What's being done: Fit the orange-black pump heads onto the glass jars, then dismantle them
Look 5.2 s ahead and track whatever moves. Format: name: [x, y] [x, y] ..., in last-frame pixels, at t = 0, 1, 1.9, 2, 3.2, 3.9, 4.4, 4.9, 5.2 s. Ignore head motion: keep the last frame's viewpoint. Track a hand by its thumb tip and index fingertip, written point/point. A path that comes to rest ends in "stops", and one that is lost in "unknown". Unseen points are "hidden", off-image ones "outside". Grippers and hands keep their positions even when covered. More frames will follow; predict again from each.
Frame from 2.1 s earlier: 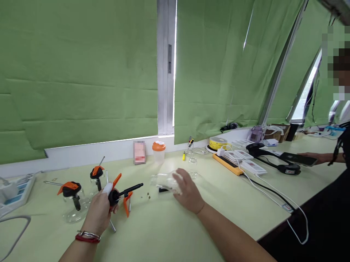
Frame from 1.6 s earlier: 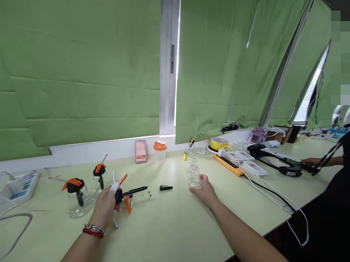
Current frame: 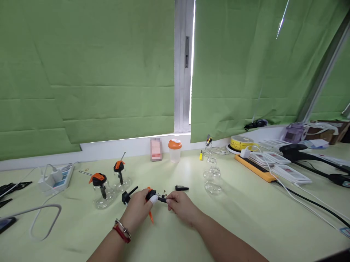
black pump tube sleeve: [165, 199] [163, 211] hidden hidden hidden hidden hidden hidden hidden
left hand: [157, 196]/[155, 199] [162, 210]/[157, 181] [159, 201]/[155, 180] stops
right hand: [165, 202]/[166, 204] [156, 204]/[161, 203] [166, 201]/[157, 195] [165, 202]/[156, 197] [165, 200]/[155, 197] [165, 201]/[155, 199] stops

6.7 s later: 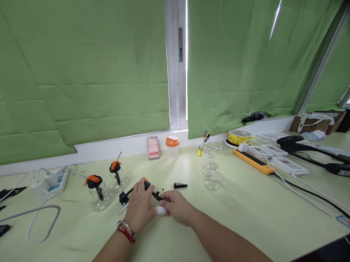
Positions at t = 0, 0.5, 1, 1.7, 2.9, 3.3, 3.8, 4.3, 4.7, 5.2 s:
black pump head with metal spout: [147, 187] [148, 207] [152, 211] hidden [151, 211] [151, 211] [149, 207] [157, 209] [158, 207] [166, 213]
black pump tube sleeve: [160, 199] [173, 193] [178, 193] [179, 192] [175, 199] [176, 196] [178, 191] [181, 191] stops
orange pump lever: hidden [154, 228] [160, 231] hidden [157, 230] [157, 229] [155, 226] [153, 233] [149, 231] [146, 237]
left hand: [155, 203]/[155, 192] [151, 207]/[150, 210] [158, 212]/[155, 214] [180, 212]/[177, 208] [166, 201]/[167, 199] [164, 202]/[165, 200] [156, 207]/[148, 208] [156, 214]/[158, 205] [156, 212]/[160, 195] [164, 221]/[177, 201]
right hand: [160, 204]/[159, 206] [176, 197]/[174, 195] [180, 190]/[180, 192] [182, 188]/[182, 191] [175, 206]/[172, 198] [179, 199]/[178, 198] [183, 194]/[181, 192] [167, 206]/[171, 213] [166, 209]/[169, 216] [168, 209]/[168, 206]

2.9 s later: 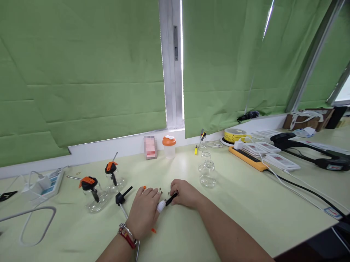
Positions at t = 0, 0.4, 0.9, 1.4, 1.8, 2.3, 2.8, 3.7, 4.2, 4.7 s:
black pump head with metal spout: [148, 211] [147, 212] [145, 207] [153, 209] [153, 207] [161, 213] [157, 228] [120, 188] [122, 188] [145, 188]
black pump tube sleeve: [172, 198] [172, 195] [175, 190] stops
orange pump lever: [154, 230] [154, 229] [152, 226] [150, 233] [145, 232] [143, 237] [140, 244] [123, 207] [127, 202] [141, 193]
thin metal pin: hidden hidden hidden hidden [164, 204] [165, 208] [167, 212] [154, 198] [145, 200] hidden
left hand: [162, 201]/[163, 198] [160, 202]/[161, 200] [152, 207]/[144, 208] [152, 214]/[155, 204] [153, 212]/[156, 194] [161, 220]/[173, 200] [161, 241]/[169, 212] [133, 189]/[134, 180] [133, 190]/[134, 182] [148, 196]/[149, 184]
right hand: [172, 205]/[169, 197] [175, 198]/[175, 197] [180, 193]/[178, 191] [163, 206]/[168, 212] [163, 209]/[166, 215] [164, 208]/[165, 206] [163, 206]/[167, 205] [154, 201]/[157, 205] [141, 210]/[148, 212] [155, 183]/[157, 195]

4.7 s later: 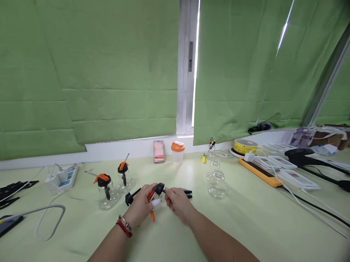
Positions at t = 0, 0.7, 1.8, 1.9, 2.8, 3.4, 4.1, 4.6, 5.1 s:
black pump head with metal spout: [159, 188] [173, 177] [111, 213] [111, 212] stops
orange pump lever: [151, 194] [148, 204] [150, 195] stops
clear glass jar: [107, 196] [107, 196] [107, 196] [107, 196] [136, 209] [181, 229] [150, 240] [153, 230] [151, 229]
orange-black pump head with metal spout: [104, 180] [104, 180] [104, 180] [104, 180] [130, 187] [156, 193] [149, 202] stops
small brass nozzle tip: hidden hidden hidden hidden hidden [177, 183] [173, 199] stops
left hand: [158, 198]/[160, 186] [145, 188]/[147, 190] [122, 196]/[119, 198] [116, 190]/[113, 195] unknown
right hand: [166, 186]/[167, 198] [178, 179]/[178, 189] [159, 210]/[160, 222] [158, 211]/[160, 223] [158, 216]/[162, 223] [175, 182]/[178, 197] [171, 195]/[175, 203] [172, 195]/[175, 195] [173, 193]/[176, 200]

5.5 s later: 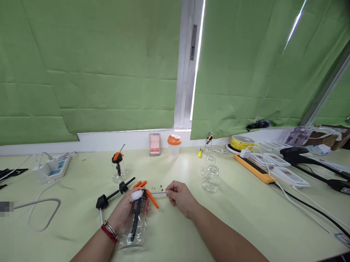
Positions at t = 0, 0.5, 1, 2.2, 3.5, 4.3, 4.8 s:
clear glass jar: [134, 225] [130, 219] [132, 220] [159, 202] [157, 202] [156, 203] [212, 184]
orange-black pump head with metal spout: [140, 194] [132, 189] [134, 189] [138, 201] [137, 203] [135, 203] [135, 200]
left hand: [145, 192]/[146, 194] [135, 185]/[137, 186] [137, 187]/[140, 184] [143, 188]/[145, 188] [142, 186]/[142, 195] [140, 185]/[141, 194] [139, 184]/[138, 194]
right hand: [165, 190]/[168, 192] [164, 196]/[163, 200] [164, 196]/[162, 198] [165, 191]/[164, 193] [164, 203]/[162, 187] [164, 217]/[160, 188] [211, 195]/[219, 177]

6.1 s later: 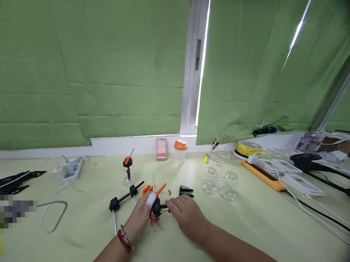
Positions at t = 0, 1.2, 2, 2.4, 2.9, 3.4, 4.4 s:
orange-black pump head with metal spout: [156, 207] [159, 201] stops
left hand: [156, 191]/[160, 200] [164, 201]/[159, 210] stops
right hand: [173, 210]/[162, 202] [170, 201]/[168, 195] [171, 202]/[169, 197] [171, 201]/[168, 196] [170, 201]/[168, 193] [171, 201]/[169, 197] [171, 200]/[169, 196]

